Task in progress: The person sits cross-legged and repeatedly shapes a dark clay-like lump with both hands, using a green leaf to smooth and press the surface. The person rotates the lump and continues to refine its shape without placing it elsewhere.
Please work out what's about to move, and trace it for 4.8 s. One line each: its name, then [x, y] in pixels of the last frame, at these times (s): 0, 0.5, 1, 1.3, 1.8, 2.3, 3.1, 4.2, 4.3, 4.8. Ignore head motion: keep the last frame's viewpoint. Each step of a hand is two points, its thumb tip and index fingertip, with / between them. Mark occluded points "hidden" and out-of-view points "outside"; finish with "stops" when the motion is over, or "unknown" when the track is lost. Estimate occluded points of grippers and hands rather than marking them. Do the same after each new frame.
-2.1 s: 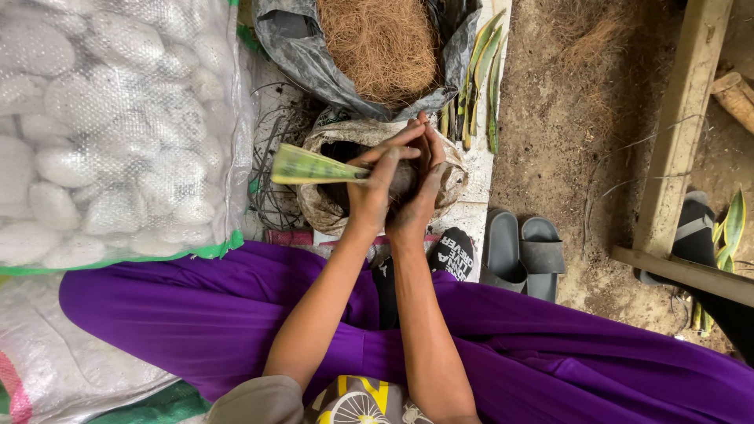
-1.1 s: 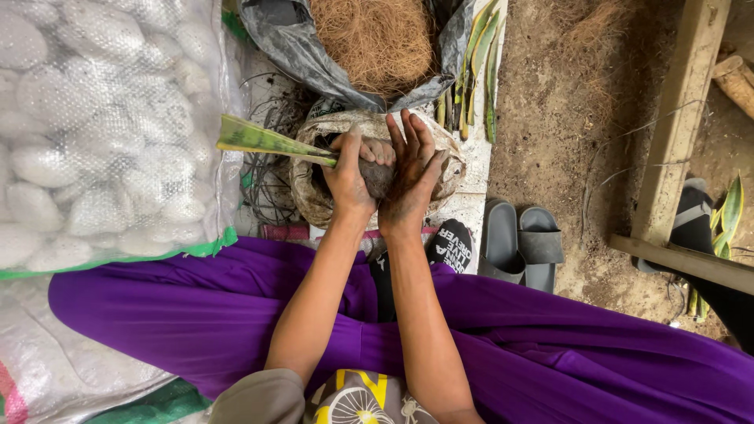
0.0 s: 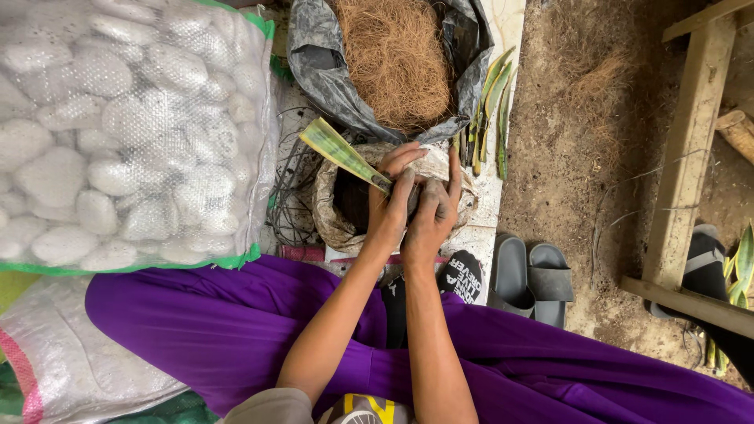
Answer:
dark soil ball with green leaf cutting: [411, 198] [397, 207] [406, 214] [412, 211] [423, 206] [427, 204] [426, 201] [439, 206] [439, 205] [448, 209]
left hand: [411, 173]/[423, 158] [386, 181]/[397, 156] [399, 198]/[404, 164] [408, 188]/[408, 158] [414, 173]/[430, 166] [417, 179]/[419, 153] [431, 185]/[424, 158] [439, 193]/[435, 162] [439, 189]/[433, 162] [438, 183]/[453, 192]
right hand: [432, 185]/[411, 181] [426, 191]/[444, 163] [432, 194]/[433, 165] [439, 195]/[413, 182] [450, 198]/[444, 187] [486, 197]/[453, 154] [451, 193]/[458, 161] [452, 187]/[437, 205] [454, 186]/[440, 208] [478, 201]/[497, 165]

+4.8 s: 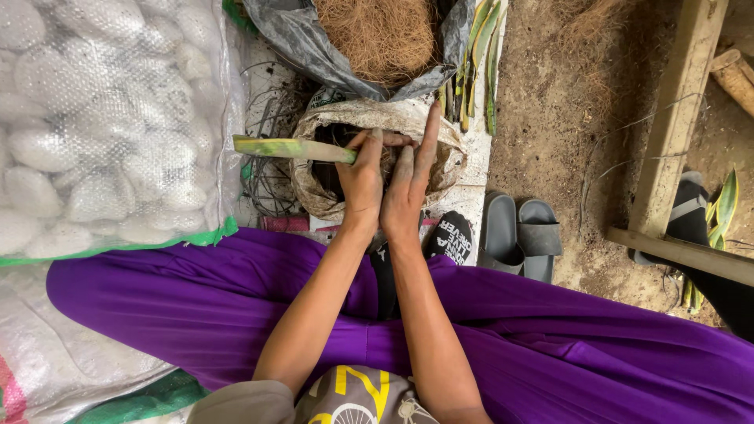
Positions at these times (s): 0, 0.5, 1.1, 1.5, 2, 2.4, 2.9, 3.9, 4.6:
dark soil ball with green leaf cutting: [388, 163] [395, 173] [397, 164] [384, 168] [376, 149] [389, 158] [399, 162] [374, 150] [385, 151]
left hand: [378, 135]/[396, 144] [383, 147]/[394, 119] [382, 133]/[407, 124] [360, 124]/[371, 160] [358, 132]/[365, 101] [372, 126]/[398, 119] [386, 138]/[405, 112] [362, 129]/[379, 104] [371, 120]/[372, 89]
right hand: [414, 150]/[434, 109] [424, 138]/[387, 135] [433, 140]/[401, 135] [439, 137]/[408, 114] [376, 144]/[369, 156] [427, 140]/[407, 107] [449, 123]/[405, 101] [396, 128]/[409, 95] [409, 128]/[384, 142]

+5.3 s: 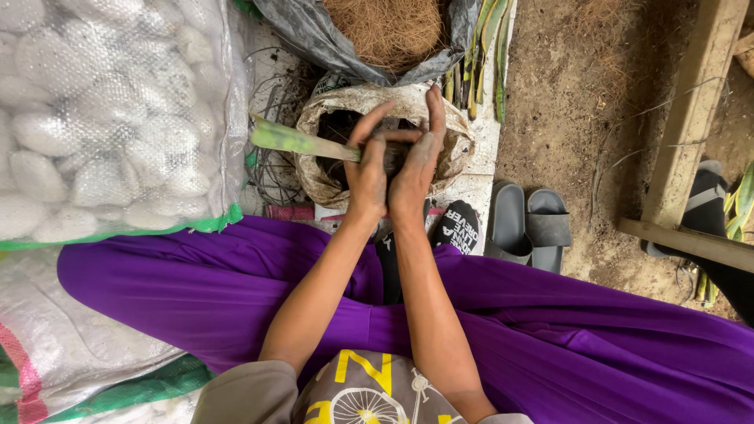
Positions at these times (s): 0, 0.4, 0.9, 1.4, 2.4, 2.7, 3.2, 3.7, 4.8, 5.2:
dark soil ball with green leaf cutting: [394, 157] [392, 159] [389, 158] [390, 167] [388, 160] [403, 161] [392, 157] [409, 160] [375, 161] [406, 168]
left hand: [382, 140]/[393, 108] [386, 145]/[388, 113] [383, 149]/[370, 104] [385, 161]/[389, 109] [381, 133]/[376, 85] [400, 150]/[408, 89] [385, 132]/[388, 96] [402, 131]/[413, 139] [372, 133]/[387, 108] [401, 156]/[417, 124]
right hand: [425, 134]/[430, 95] [421, 124]/[412, 94] [406, 128]/[417, 97] [400, 137]/[387, 105] [432, 149]/[408, 100] [424, 127]/[444, 88] [404, 140]/[405, 103] [437, 135]/[450, 87] [392, 145]/[392, 95] [424, 134]/[429, 91]

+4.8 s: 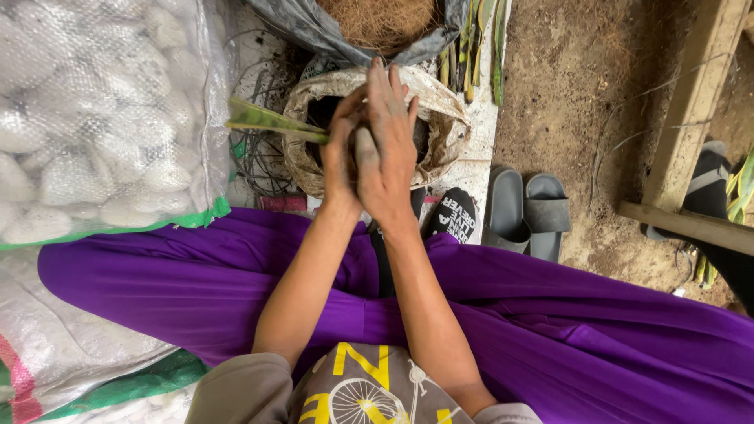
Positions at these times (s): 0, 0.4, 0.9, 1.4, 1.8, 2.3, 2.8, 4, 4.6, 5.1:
dark soil ball with green leaf cutting: [358, 147] [392, 154] [380, 147] [386, 156] [390, 154] [375, 155] [383, 153] [400, 163] [385, 147] [380, 151]
left hand: [355, 117]/[370, 91] [385, 141]/[401, 107] [368, 111]/[390, 81] [379, 133]/[389, 88] [378, 122]/[354, 68] [372, 125]/[373, 82] [380, 127]/[386, 83] [391, 135]/[399, 90] [373, 116]/[366, 76] [371, 119]/[381, 90]
right hand: [376, 130]/[374, 76] [409, 117]/[414, 71] [404, 134]/[394, 85] [401, 117]/[405, 72] [431, 111]/[401, 109] [403, 131]/[409, 78] [395, 128]/[408, 78] [455, 115]/[400, 89] [415, 112]/[385, 132] [415, 121]/[410, 80]

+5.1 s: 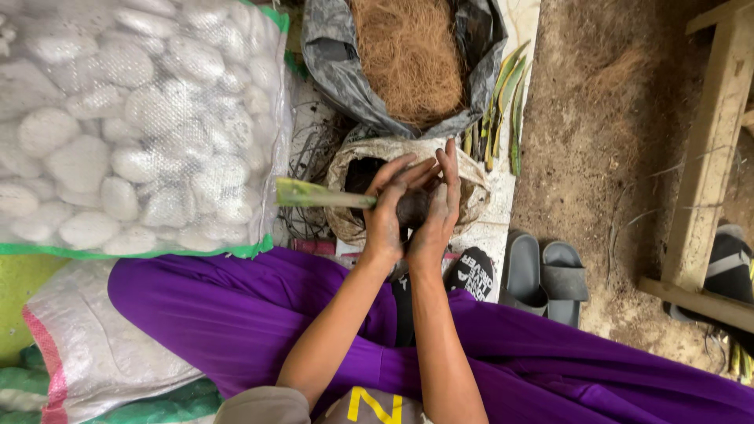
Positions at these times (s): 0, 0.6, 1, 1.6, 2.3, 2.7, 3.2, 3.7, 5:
left hand: [405, 181]/[415, 158] [411, 178]/[396, 151] [398, 172]/[412, 156] [413, 184]/[420, 149] [411, 186]/[417, 144] [409, 172]/[412, 149] [417, 193]/[427, 152] [408, 181]/[412, 150] [410, 183]/[422, 174]
right hand: [444, 186]/[440, 152] [435, 178]/[418, 184] [429, 183]/[410, 173] [438, 172]/[419, 151] [432, 175]/[425, 149] [437, 184]/[438, 148] [431, 184]/[435, 147] [425, 187]/[437, 142] [489, 193]/[467, 142]

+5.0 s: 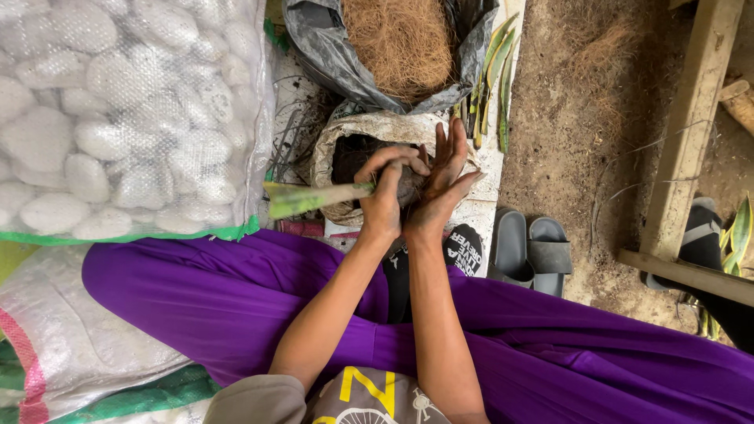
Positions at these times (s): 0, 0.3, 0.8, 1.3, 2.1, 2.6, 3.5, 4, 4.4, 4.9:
dark soil ball with green leaf cutting: [405, 185] [403, 183] [408, 182] [417, 185] [402, 185] [406, 185] [408, 188] [406, 187] [420, 195] [409, 187]
left hand: [400, 165]/[412, 155] [398, 161]/[405, 137] [406, 155]/[414, 139] [412, 168]/[422, 136] [391, 166]/[399, 134] [401, 164]/[416, 138] [405, 171]/[408, 137] [404, 165]/[406, 123] [436, 184]/[441, 140] [410, 166]/[413, 131]
right hand: [481, 173]/[457, 122] [443, 175]/[417, 127] [438, 159]/[418, 146] [458, 156]/[456, 117] [424, 160]/[421, 119] [416, 164]/[419, 128] [430, 164]/[413, 133] [429, 167]/[437, 125] [422, 171]/[433, 123] [426, 173]/[434, 129]

